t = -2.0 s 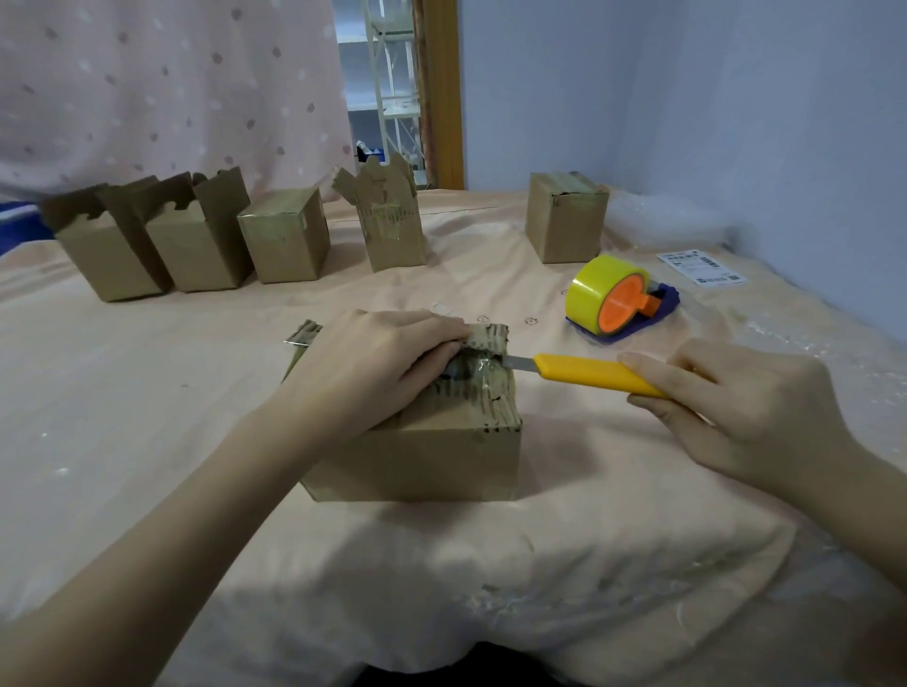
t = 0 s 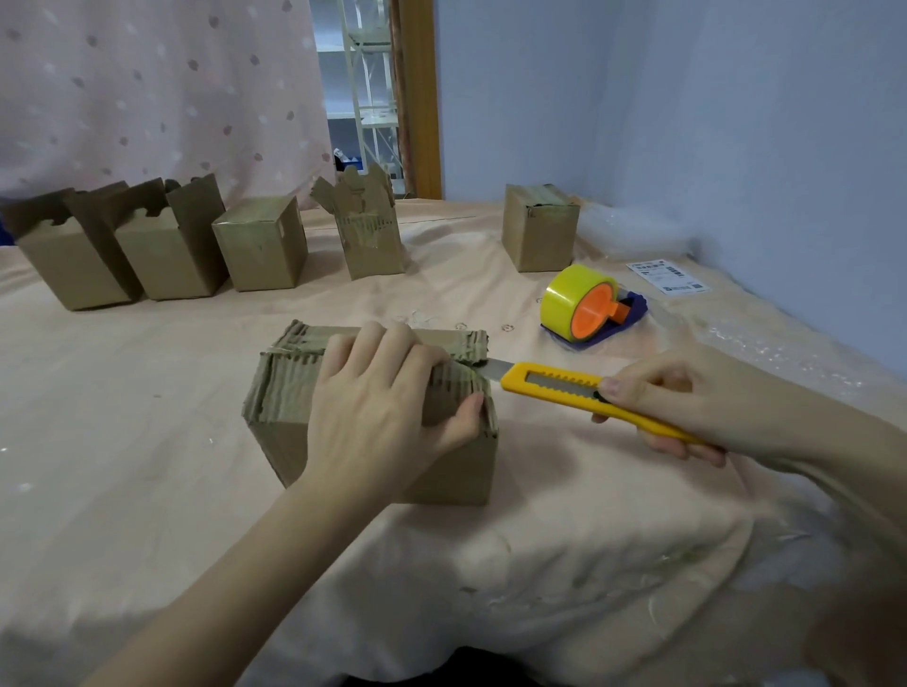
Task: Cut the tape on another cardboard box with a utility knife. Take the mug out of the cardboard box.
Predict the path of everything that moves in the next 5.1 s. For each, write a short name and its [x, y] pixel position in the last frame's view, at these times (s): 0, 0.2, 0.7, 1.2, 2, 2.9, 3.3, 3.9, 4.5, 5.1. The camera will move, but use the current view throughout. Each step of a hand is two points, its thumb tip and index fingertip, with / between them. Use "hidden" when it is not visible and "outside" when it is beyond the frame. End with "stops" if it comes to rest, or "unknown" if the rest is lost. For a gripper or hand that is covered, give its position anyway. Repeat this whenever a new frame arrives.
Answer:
taped cardboard box: hidden hidden hidden hidden [383, 412] [394, 420] [391, 423] [395, 421] [402, 412] [401, 406]
yellow utility knife: hidden hidden hidden hidden [611, 399] [519, 436] stops

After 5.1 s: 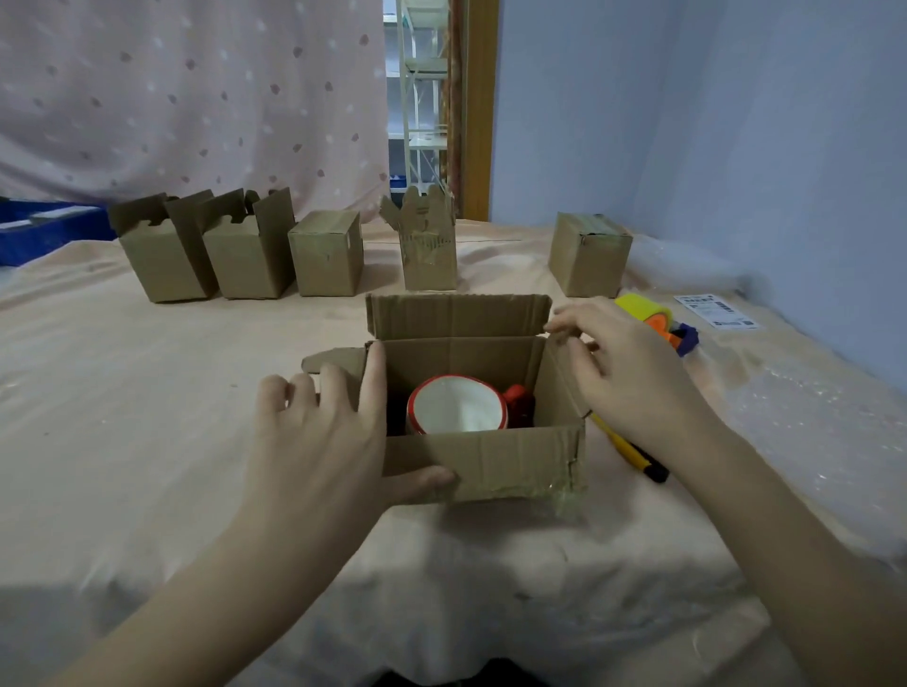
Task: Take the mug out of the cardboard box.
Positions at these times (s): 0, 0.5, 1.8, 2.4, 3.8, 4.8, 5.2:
taped cardboard box: [471, 414] [466, 423] [466, 423] [466, 423] [466, 423] [477, 406] [470, 368]
white mug with red rim and handle: [458, 409] [458, 409] [459, 398] [445, 278] [244, 418] [261, 422] [261, 422]
left hand: [443, 461]/[346, 375] [459, 358]/[391, 367] [440, 423]/[457, 360] [411, 320]/[436, 221] [237, 457]/[243, 377] [405, 450]/[373, 321] [420, 403]/[393, 311]
right hand: [570, 335]/[545, 327] [499, 371]/[482, 376] [497, 412]/[502, 382] [494, 306]/[478, 252] [317, 402]/[315, 367] [509, 273]/[545, 298] [572, 264]/[574, 307]

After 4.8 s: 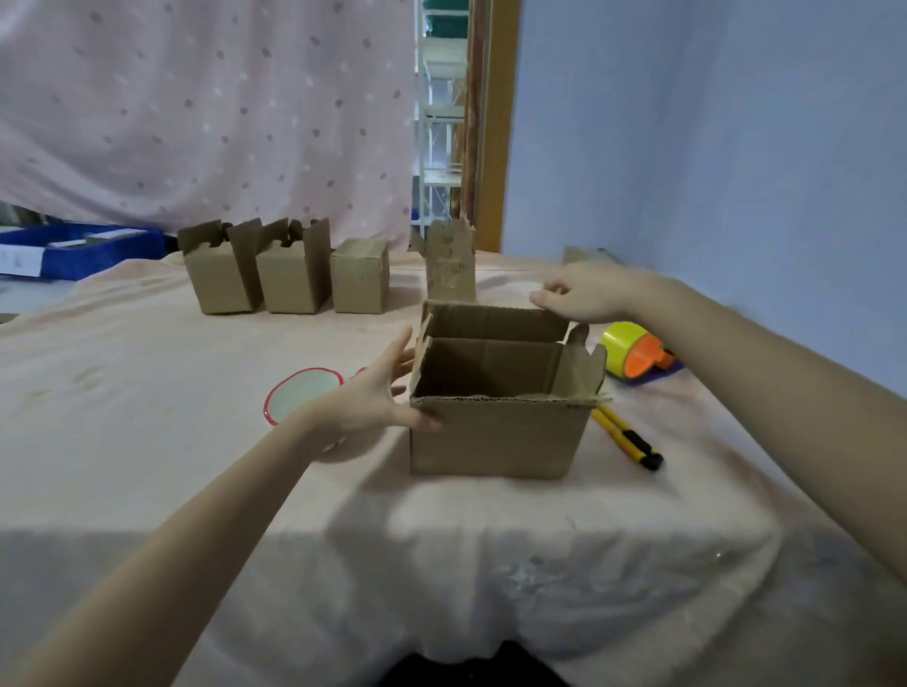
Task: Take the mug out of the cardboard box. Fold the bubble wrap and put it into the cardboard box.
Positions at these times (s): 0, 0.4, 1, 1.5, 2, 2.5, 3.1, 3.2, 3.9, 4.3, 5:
taped cardboard box: [502, 399] [496, 369] [509, 276] [531, 258] [519, 263] stops
open cardboard box: [293, 271] [293, 271] [293, 271] [293, 271] [293, 271] [293, 271] [293, 271] [293, 271] [294, 264] [296, 266] [253, 244]
left hand: [446, 428]/[416, 327] [460, 389]/[433, 320] [537, 274]/[471, 262] [562, 260]/[497, 264] [547, 265]/[486, 263] [539, 284]/[489, 283] [385, 297]/[368, 295] [352, 296]/[336, 299] [311, 274]/[253, 268] [316, 274]/[261, 268] [277, 254]/[206, 236]
right hand: [531, 291]/[560, 312] [581, 286]/[583, 321] [581, 272]/[589, 291] [575, 292]/[573, 293] [563, 292]/[571, 298] [569, 291]/[570, 294] [471, 295]/[478, 300] [441, 295]/[445, 300] [296, 289]/[304, 277] [307, 296]/[317, 285] [339, 281]/[355, 265]

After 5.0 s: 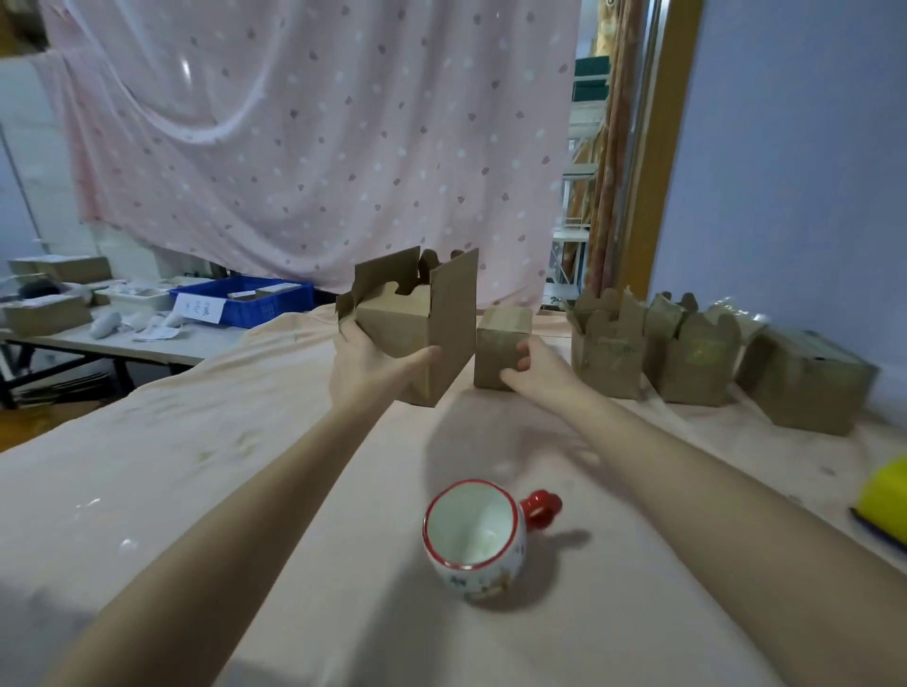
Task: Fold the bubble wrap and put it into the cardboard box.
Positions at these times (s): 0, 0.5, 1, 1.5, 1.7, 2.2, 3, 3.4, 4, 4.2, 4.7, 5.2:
open cardboard box: [417, 326] [559, 347] [757, 489] [723, 507] [727, 512] [777, 563] [702, 493] [698, 485] [697, 463] [706, 463] stops
left hand: [450, 345]/[373, 316] [535, 386]/[477, 323] [691, 525]/[686, 436] [617, 403]/[630, 394] [699, 444]/[675, 414] [739, 604]/[713, 500] [640, 450]/[597, 407] [631, 364]/[629, 354] [656, 504]/[611, 459] [642, 505]/[577, 458] outside outside
right hand: [501, 370]/[515, 349] [656, 390]/[660, 361] [859, 543]/[846, 509] [869, 417]/[850, 438] [813, 461]/[817, 455] outside [844, 469]/[810, 461] [869, 446]/[837, 420] [787, 524]/[754, 490] [806, 524]/[786, 488] outside outside

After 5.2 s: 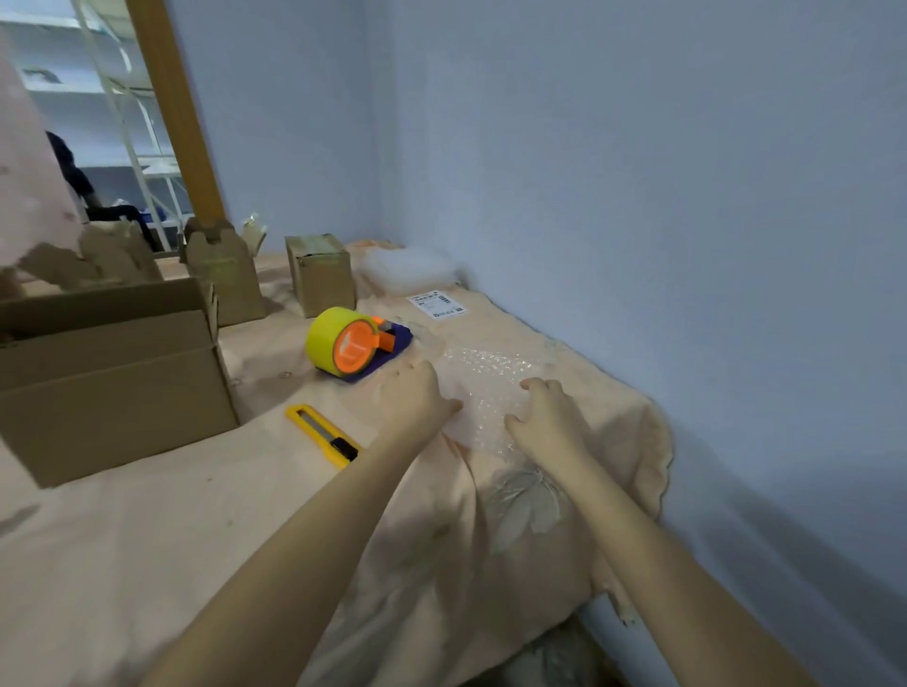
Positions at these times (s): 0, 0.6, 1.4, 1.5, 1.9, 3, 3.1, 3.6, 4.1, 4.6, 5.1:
bubble wrap sheet: [485, 397] [410, 371] [100, 574] [93, 579] [72, 597] [94, 584] [92, 596] [66, 615] [45, 619] [21, 603] [15, 618]
left hand: [459, 399]/[428, 382] [370, 347]/[369, 338] [67, 530]/[77, 496] [63, 525]/[82, 492] [59, 504]/[73, 501] [73, 567]/outside [65, 583]/outside outside [225, 642]/[189, 565] [72, 647]/[116, 590] [70, 614]/[12, 608]
right hand: [514, 410]/[524, 381] [470, 377]/[483, 357] [193, 484]/[227, 440] [190, 489]/[221, 446] [204, 506]/[233, 473] [219, 465]/[229, 450] [218, 474]/[245, 470] [186, 501]/[236, 492] [215, 495]/[254, 485] [265, 515]/[249, 479] [183, 560]/[189, 569]

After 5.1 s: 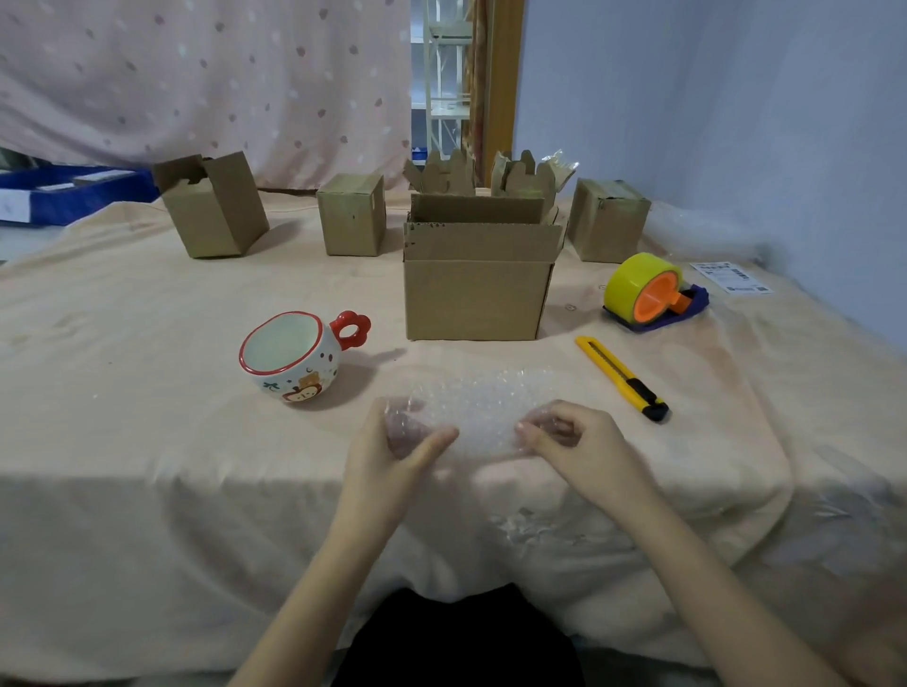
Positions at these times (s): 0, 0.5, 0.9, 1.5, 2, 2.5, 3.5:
open cardboard box: [478, 269] [478, 269] [478, 269] [478, 269] [478, 269] [478, 269] [502, 285]
bubble wrap sheet: [472, 414] [476, 412] [459, 410] [466, 410] [472, 412] [479, 361] [465, 228]
left hand: [452, 429]/[424, 409] [426, 391]/[392, 362] [429, 408]/[422, 384] [464, 400]/[461, 361] [464, 396]/[447, 383] [470, 353]/[453, 337] [459, 247]/[434, 239]
right hand: [516, 426]/[518, 435] [511, 400]/[530, 409] [464, 422]/[455, 371] [478, 415]/[464, 366] [475, 413]/[480, 373] [493, 351]/[509, 333] [534, 331]/[526, 333]

